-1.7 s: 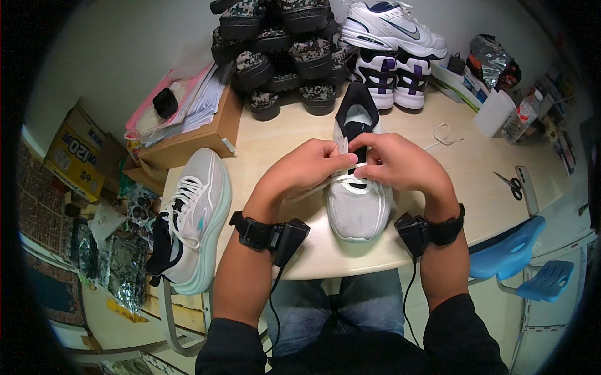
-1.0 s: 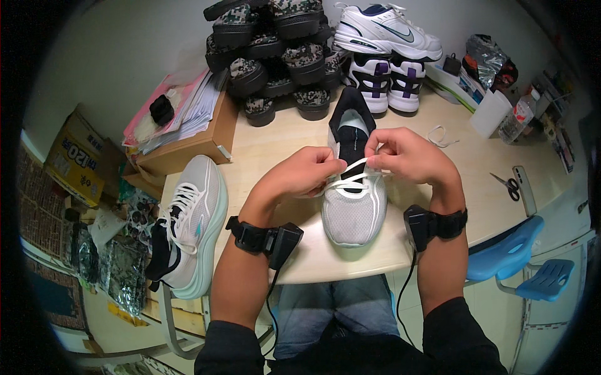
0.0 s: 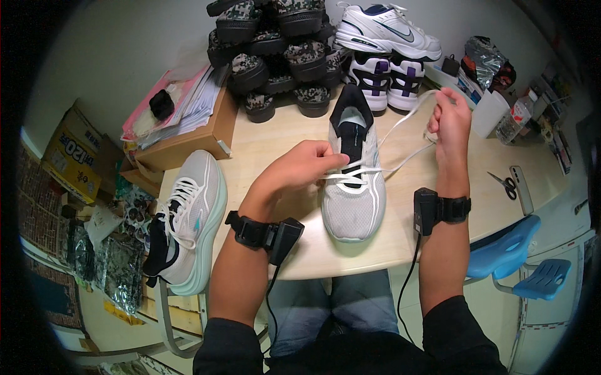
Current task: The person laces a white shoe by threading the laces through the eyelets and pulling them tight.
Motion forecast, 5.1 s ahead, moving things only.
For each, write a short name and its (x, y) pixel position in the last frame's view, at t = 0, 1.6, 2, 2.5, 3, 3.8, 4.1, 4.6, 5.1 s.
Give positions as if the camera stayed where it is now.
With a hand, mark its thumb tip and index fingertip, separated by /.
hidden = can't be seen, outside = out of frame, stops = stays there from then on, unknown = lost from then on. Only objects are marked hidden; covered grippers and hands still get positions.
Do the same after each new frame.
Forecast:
white shoelace: (356, 172) (360, 171) (367, 169) (360, 173) (361, 170) (347, 175) (343, 174) (346, 177) (344, 179)
left hand: (347, 159)/(333, 170) (347, 146)/(345, 155) (347, 153)/(339, 160) (346, 156)/(345, 152) (351, 155)/(360, 146) (249, 100)/(263, 130) (220, 107)/(231, 111) (267, 114)/(265, 113) (340, 130)/(342, 121)
right hand: (437, 90)/(436, 90) (383, 147)/(396, 161) (432, 99)/(432, 128) (372, 166)/(369, 168) (375, 155)/(362, 159) (432, 98)/(424, 115) (429, 82)/(409, 76) (369, 176)/(374, 172) (364, 181)/(366, 170)

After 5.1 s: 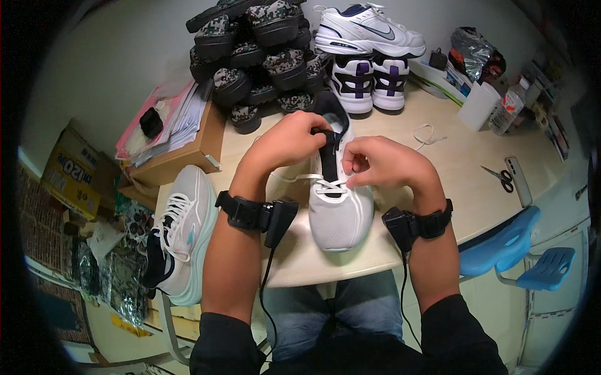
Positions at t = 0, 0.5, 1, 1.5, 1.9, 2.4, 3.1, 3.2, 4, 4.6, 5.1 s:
white mesh sneaker with black lining: (336, 180) (325, 183) (324, 183) (320, 183) (320, 183) (320, 183) (320, 183) (320, 183) (322, 180) (333, 176) (333, 176)
white shoelace: (332, 185) (322, 188) (322, 185) (326, 178) (326, 171) (307, 163) (312, 178) (313, 179) (319, 192) (335, 184) (336, 183)
left hand: (325, 135)/(328, 126) (305, 141)/(309, 137) (313, 140)/(313, 138) (320, 141)/(326, 142) (321, 156)/(325, 163) (277, 149)/(298, 144) (245, 220)/(251, 215) (248, 224)/(253, 218) (322, 155)/(321, 157) (333, 151)/(328, 156) (335, 151)/(333, 160)
right hand: (352, 185)/(355, 174) (348, 183)/(347, 175) (349, 187)/(351, 177) (345, 145)/(338, 140) (359, 123)/(352, 115) (393, 106)/(391, 104) (420, 110)/(417, 109) (422, 110)/(418, 110) (360, 141)/(350, 139) (349, 148)/(343, 145) (348, 158)/(341, 153)

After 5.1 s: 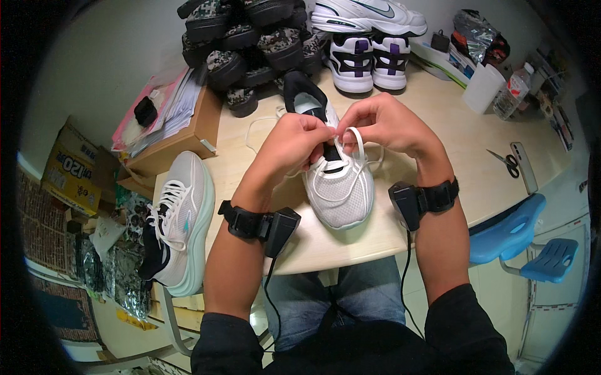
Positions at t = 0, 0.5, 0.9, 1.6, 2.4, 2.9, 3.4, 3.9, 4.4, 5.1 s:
left hand: (333, 131)/(331, 141) (344, 146)/(337, 159) (343, 147)/(339, 158) (344, 147)/(340, 157) (340, 147)/(338, 158) (342, 162)/(343, 158) (342, 161)/(341, 158) (342, 159)/(339, 159) stops
right hand: (347, 138)/(339, 133) (355, 138)/(352, 135) (357, 145)/(355, 139) (357, 143)/(358, 141) (355, 150)/(360, 147) (357, 152)/(364, 148) (354, 153)/(358, 149) (346, 155)/(371, 155) (348, 156)/(369, 158) (351, 151)/(372, 156)

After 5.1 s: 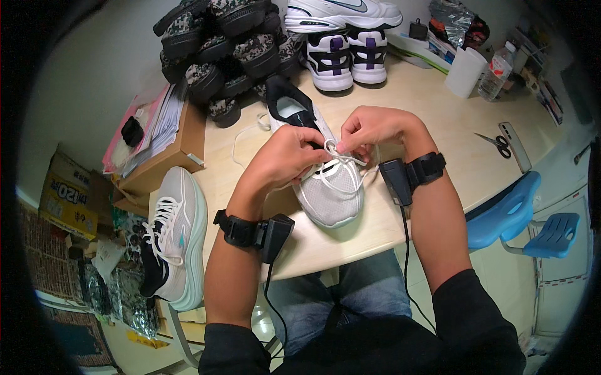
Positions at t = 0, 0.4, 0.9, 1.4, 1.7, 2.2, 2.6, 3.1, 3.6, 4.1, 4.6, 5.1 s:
white shoelace: (332, 162) (330, 162) (330, 163) (329, 163) (329, 162) (331, 163) (327, 162) (313, 161) (318, 159) (316, 160) stops
left hand: (329, 156)/(326, 157) (330, 158)/(327, 158) (331, 159)/(327, 157) (327, 160)/(323, 160) (327, 159)/(325, 159) (328, 156)/(326, 158) (317, 154)/(312, 158) (242, 143)/(245, 133) (282, 142)/(280, 145) (287, 137)/(291, 133) (297, 145)/(298, 148) (228, 137)/(228, 140)
right hand: (336, 150)/(358, 153) (337, 150)/(357, 155) (336, 151)/(357, 156) (331, 154)/(355, 154) (332, 152)/(353, 151) (318, 136)/(339, 150) (325, 134)/(342, 149) (323, 136)/(338, 151) stops

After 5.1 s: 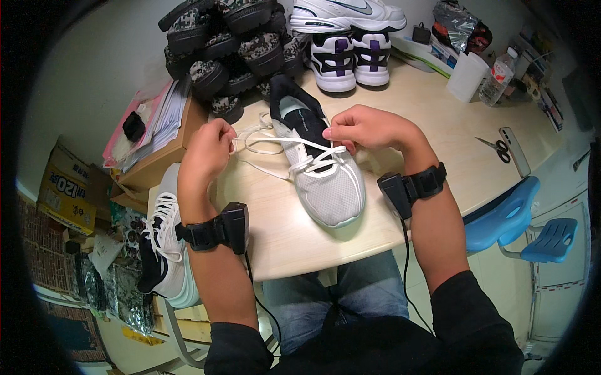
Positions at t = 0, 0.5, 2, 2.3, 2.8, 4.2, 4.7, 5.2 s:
white shoelace: (315, 157) (319, 158) (298, 152) (307, 152) (310, 153) (331, 149) (330, 152) (316, 151)
left hand: (231, 135)/(231, 137) (305, 148)/(307, 145) (274, 116)/(255, 138) (266, 107)/(249, 134) (240, 108)/(227, 136) (323, 159)/(319, 156) (326, 160)/(328, 157) (311, 128)/(314, 131)
right hand: (323, 136)/(344, 149) (322, 137)/(339, 151) (309, 169)/(306, 160) (322, 132)/(325, 136) (347, 82)/(345, 103) (456, 52)/(438, 40) (405, 59)/(389, 63) (335, 125)/(317, 117)

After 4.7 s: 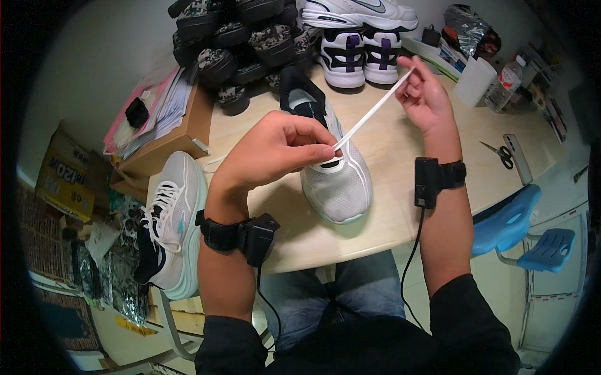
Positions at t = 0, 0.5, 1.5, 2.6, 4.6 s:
white shoelace: (338, 146) (327, 144) (346, 155) (335, 164) (337, 167)
left hand: (336, 154)/(338, 151) (323, 121)/(325, 124) (286, 207)/(334, 170) (323, 121)/(324, 127) (329, 145)/(331, 149)
right hand: (417, 59)/(401, 62) (346, 119)/(329, 110) (391, 94)/(386, 101) (352, 109)/(343, 111) (353, 139)/(351, 137)

